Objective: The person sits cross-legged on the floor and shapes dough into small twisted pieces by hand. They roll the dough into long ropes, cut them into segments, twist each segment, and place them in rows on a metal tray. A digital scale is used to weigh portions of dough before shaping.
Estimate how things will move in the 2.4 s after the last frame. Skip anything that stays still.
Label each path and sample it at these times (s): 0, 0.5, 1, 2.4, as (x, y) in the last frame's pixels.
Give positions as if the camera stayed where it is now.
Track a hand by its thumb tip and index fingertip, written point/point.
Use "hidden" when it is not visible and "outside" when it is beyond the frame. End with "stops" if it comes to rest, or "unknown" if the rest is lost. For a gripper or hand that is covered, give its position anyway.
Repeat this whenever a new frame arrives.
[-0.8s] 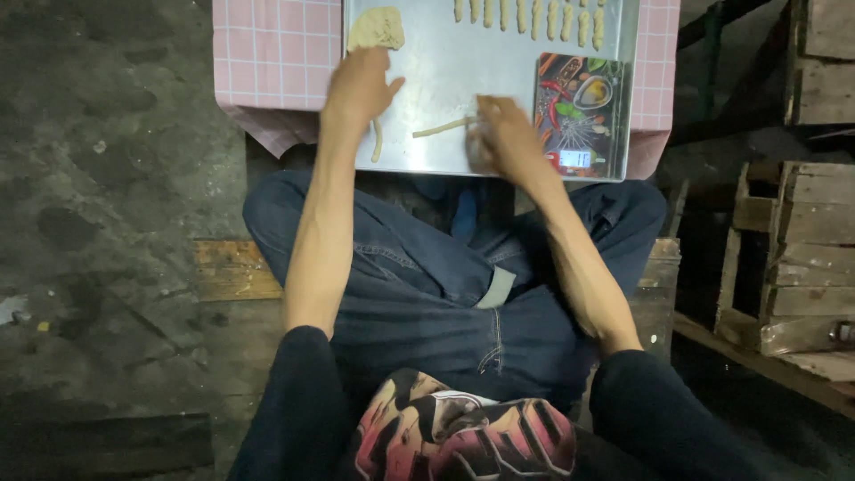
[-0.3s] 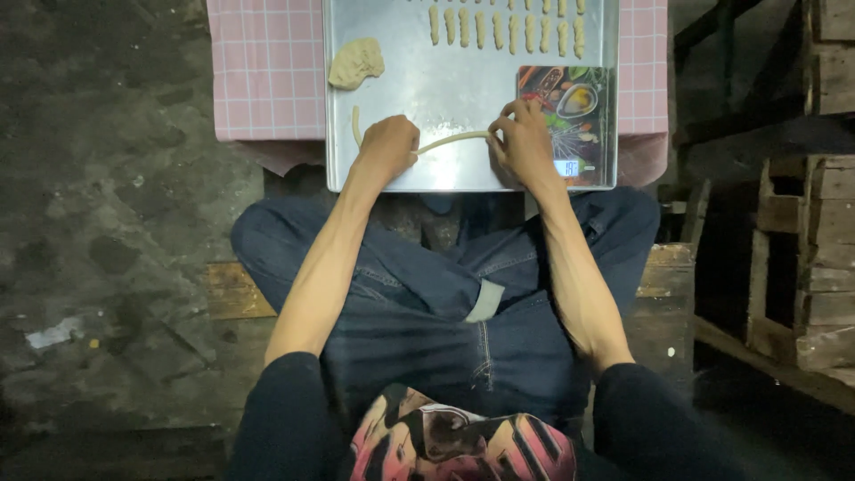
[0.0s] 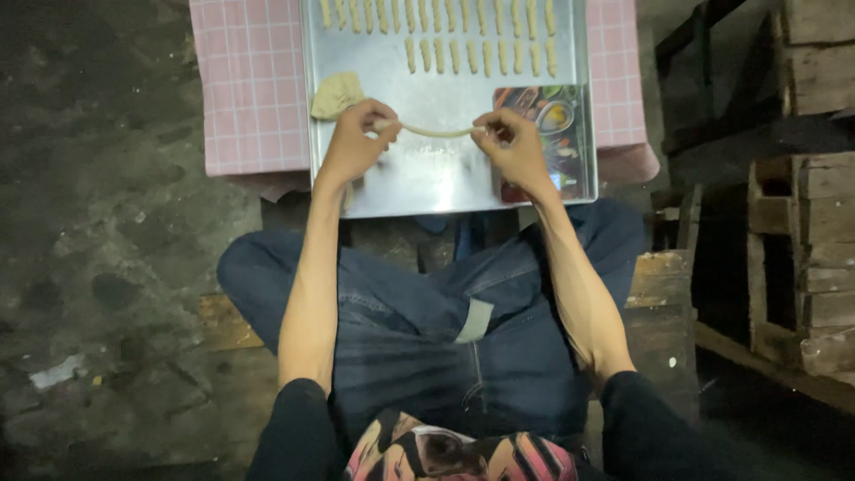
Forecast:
long dough rope: (432, 134) (443, 100) (447, 132) (442, 137)
left hand: (398, 124)/(397, 117) (398, 89)/(399, 78) (418, 102)/(406, 77) (445, 133)/(442, 126)
right hand: (475, 132)/(479, 122) (501, 102)/(496, 88) (484, 107)/(482, 99) (462, 118)/(462, 112)

